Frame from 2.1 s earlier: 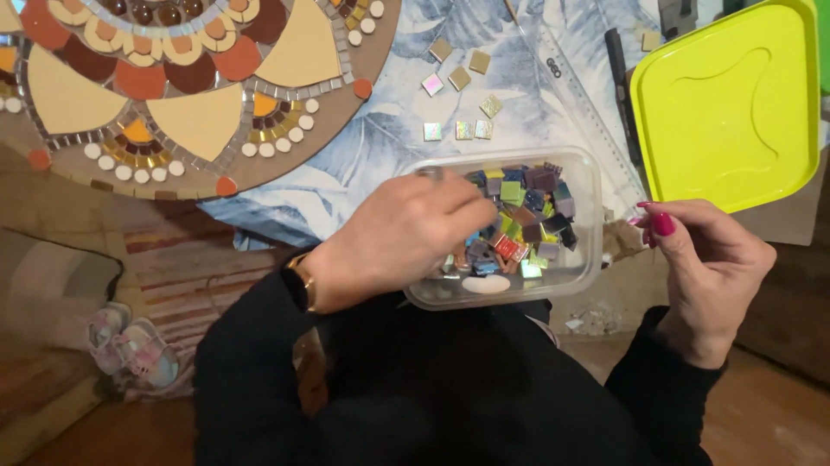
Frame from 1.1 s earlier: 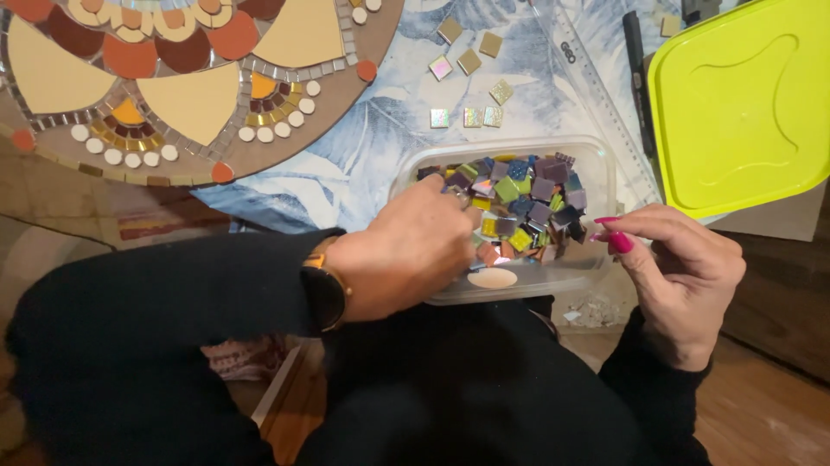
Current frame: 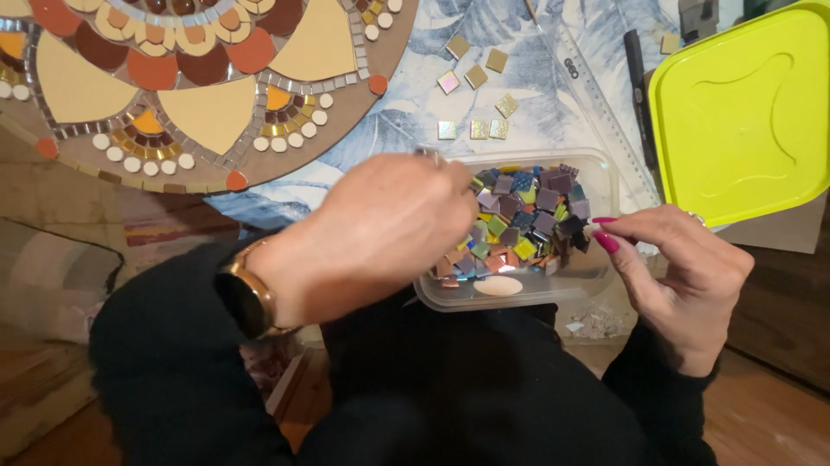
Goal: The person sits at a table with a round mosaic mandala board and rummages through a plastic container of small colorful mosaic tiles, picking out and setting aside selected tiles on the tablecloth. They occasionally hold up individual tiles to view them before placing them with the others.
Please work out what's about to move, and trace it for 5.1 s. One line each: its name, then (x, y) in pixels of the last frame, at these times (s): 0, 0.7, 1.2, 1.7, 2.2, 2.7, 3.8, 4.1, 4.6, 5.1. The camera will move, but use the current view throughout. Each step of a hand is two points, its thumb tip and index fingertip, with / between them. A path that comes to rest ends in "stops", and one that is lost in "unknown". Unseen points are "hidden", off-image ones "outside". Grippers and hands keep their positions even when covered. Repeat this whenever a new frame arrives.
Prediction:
iridescent gold square tile: hidden hidden hidden hidden (576, 103) (521, 82) stops
left hand: (438, 220)/(431, 217) (458, 236)/(457, 218) (449, 259)/(450, 244) (444, 262)/(446, 245) (458, 262)/(466, 235) (465, 245)/(477, 208) (462, 240)/(465, 225) (480, 227)/(492, 195) (490, 230)/(504, 206) (458, 253)/(467, 221)
right hand: (600, 245)/(608, 223) (552, 260)/(547, 239) (508, 241)/(503, 216) (489, 239)/(498, 225) (581, 124)/(595, 94) (573, 77)/(581, 41) (499, 284)/(487, 224) (500, 332)/(483, 265) (525, 353)/(499, 285) (531, 364)/(507, 292)

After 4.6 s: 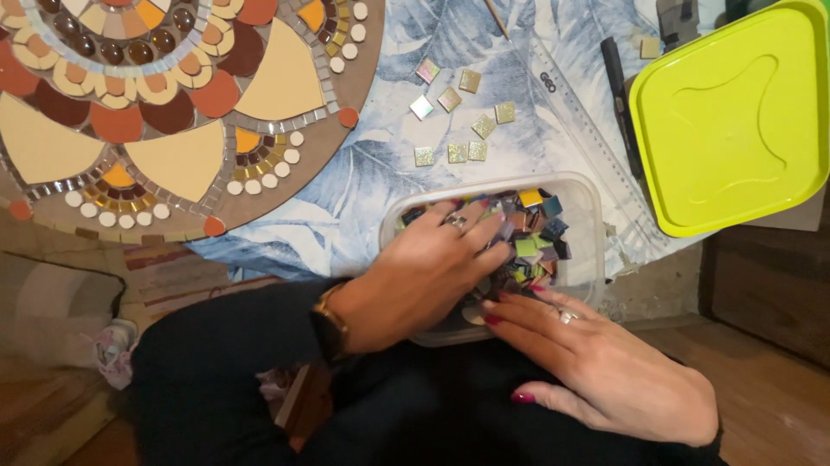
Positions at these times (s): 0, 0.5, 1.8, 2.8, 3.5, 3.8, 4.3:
olive gold square tile: hidden hidden hidden (542, 123) (519, 117) stops
left hand: (482, 267)/(495, 241) (449, 295)/(457, 260) (454, 307)/(463, 274) (455, 305)/(462, 272) (461, 292)/(491, 241) (531, 271)/(578, 230) (476, 266)/(496, 240)
right hand: (522, 394)/(494, 323) (528, 405)/(502, 330) (511, 232)/(510, 214) (556, 124)/(557, 118) (666, 185)/(673, 164) (641, 225)/(647, 207) (625, 247)/(633, 228)

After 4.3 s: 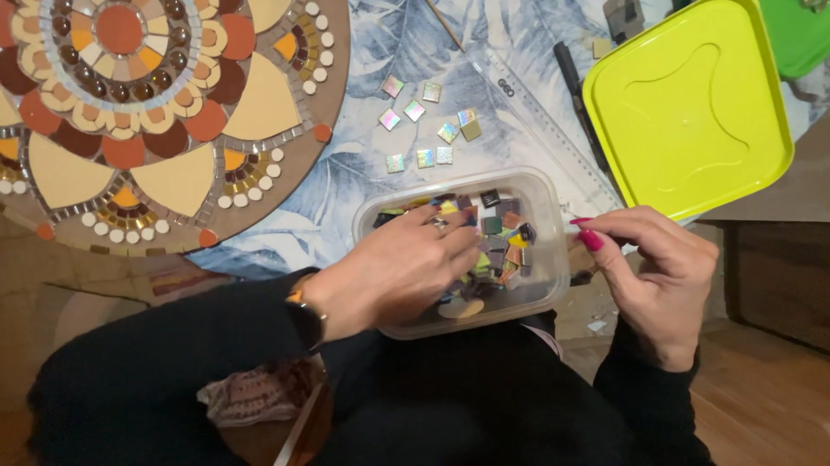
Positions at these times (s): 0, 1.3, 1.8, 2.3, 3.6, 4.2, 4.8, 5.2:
gray square tile: hidden hidden hidden hidden (455, 267) (456, 238) (457, 213) (466, 211)
left hand: (450, 267)/(469, 243) (504, 286)/(509, 275) (495, 266)/(506, 265) (496, 344)/(505, 322) (440, 309)/(436, 315) (388, 276)/(394, 264) (412, 232)/(425, 240) (412, 251)/(425, 237)
right hand: (583, 239)/(587, 220) (593, 250)/(594, 230) (576, 241)/(577, 221) (527, 264)/(508, 244) (479, 256)/(463, 248) (487, 231)/(469, 207) (478, 213)/(466, 193) (485, 214)/(477, 195)

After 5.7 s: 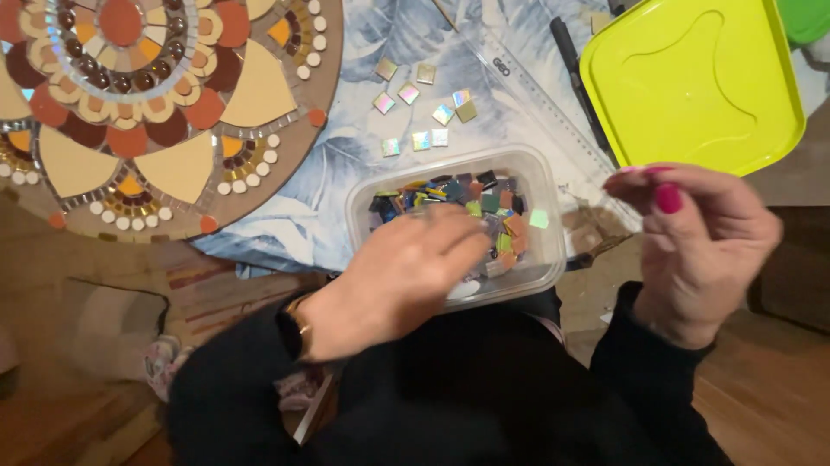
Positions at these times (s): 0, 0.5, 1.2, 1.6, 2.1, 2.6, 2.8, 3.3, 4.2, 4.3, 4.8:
pale gold square tile: hidden hidden hidden hidden hidden hidden hidden (448, 194) (407, 186) (415, 194) hidden
left hand: (462, 265)/(482, 238) (472, 277)/(485, 254) (424, 254)/(428, 243) (484, 243)/(492, 231) (462, 229)/(465, 227) (449, 270)/(435, 233) (445, 263)/(436, 207) (433, 217)/(442, 175) (399, 206)/(387, 175) (408, 208)/(401, 179) (411, 240)/(409, 218)
right hand: (660, 198)/(665, 173) (629, 199)/(633, 181) (621, 208)/(625, 188) (589, 221)/(588, 203) (498, 244)/(512, 236) (483, 252)/(490, 219) (491, 235)/(502, 204) (473, 187)/(464, 162) (524, 148)/(507, 142) (515, 168)/(490, 166) (447, 201)/(449, 201)

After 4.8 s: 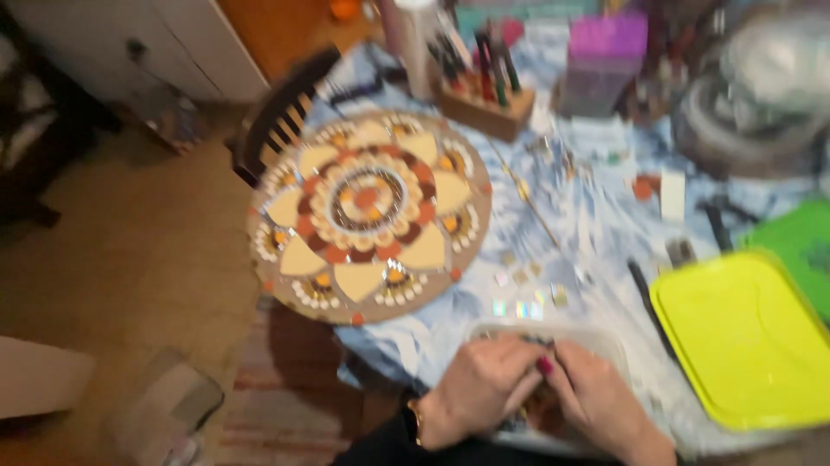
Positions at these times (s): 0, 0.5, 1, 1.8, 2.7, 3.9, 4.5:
left hand: (539, 371)/(542, 355) (515, 395)/(511, 375) (508, 407)/(523, 382) (519, 374)/(517, 401) outside (539, 419)/(545, 414) (532, 404)/(549, 390)
right hand: (547, 367)/(547, 369) (531, 380)/(534, 385) (544, 370)/(547, 386) (523, 388)/(526, 371) (596, 407)/(577, 398) (555, 279)/(555, 278) (649, 319)/(640, 308)

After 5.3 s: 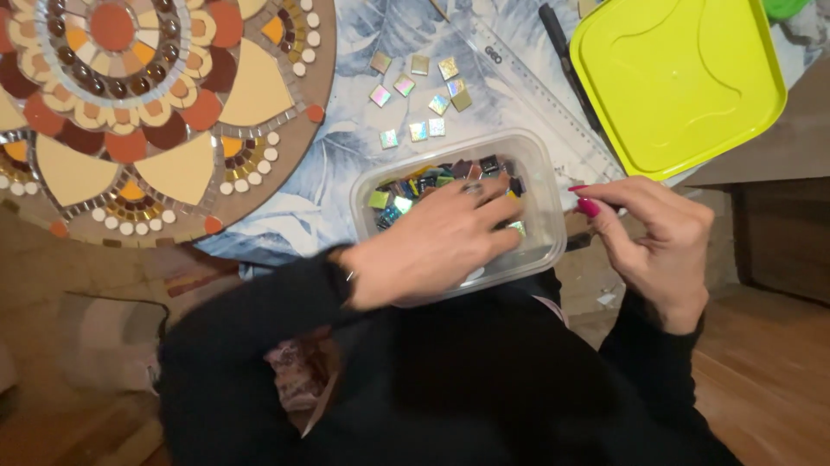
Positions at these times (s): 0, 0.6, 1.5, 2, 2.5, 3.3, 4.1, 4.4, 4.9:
left hand: (492, 245)/(502, 235) (452, 255)/(468, 238) (418, 270)/(435, 245) (468, 251)/(479, 204) (447, 310)/(485, 260) (328, 276)/(332, 237) (333, 276)/(341, 231) stops
right hand: (588, 211)/(583, 191) (586, 212)/(581, 195) (579, 215)/(574, 196) (582, 220)/(577, 200) (578, 213)/(571, 193) (431, 286)/(408, 271) (505, 233)/(484, 221) (442, 254)/(422, 240) (452, 258)/(431, 238)

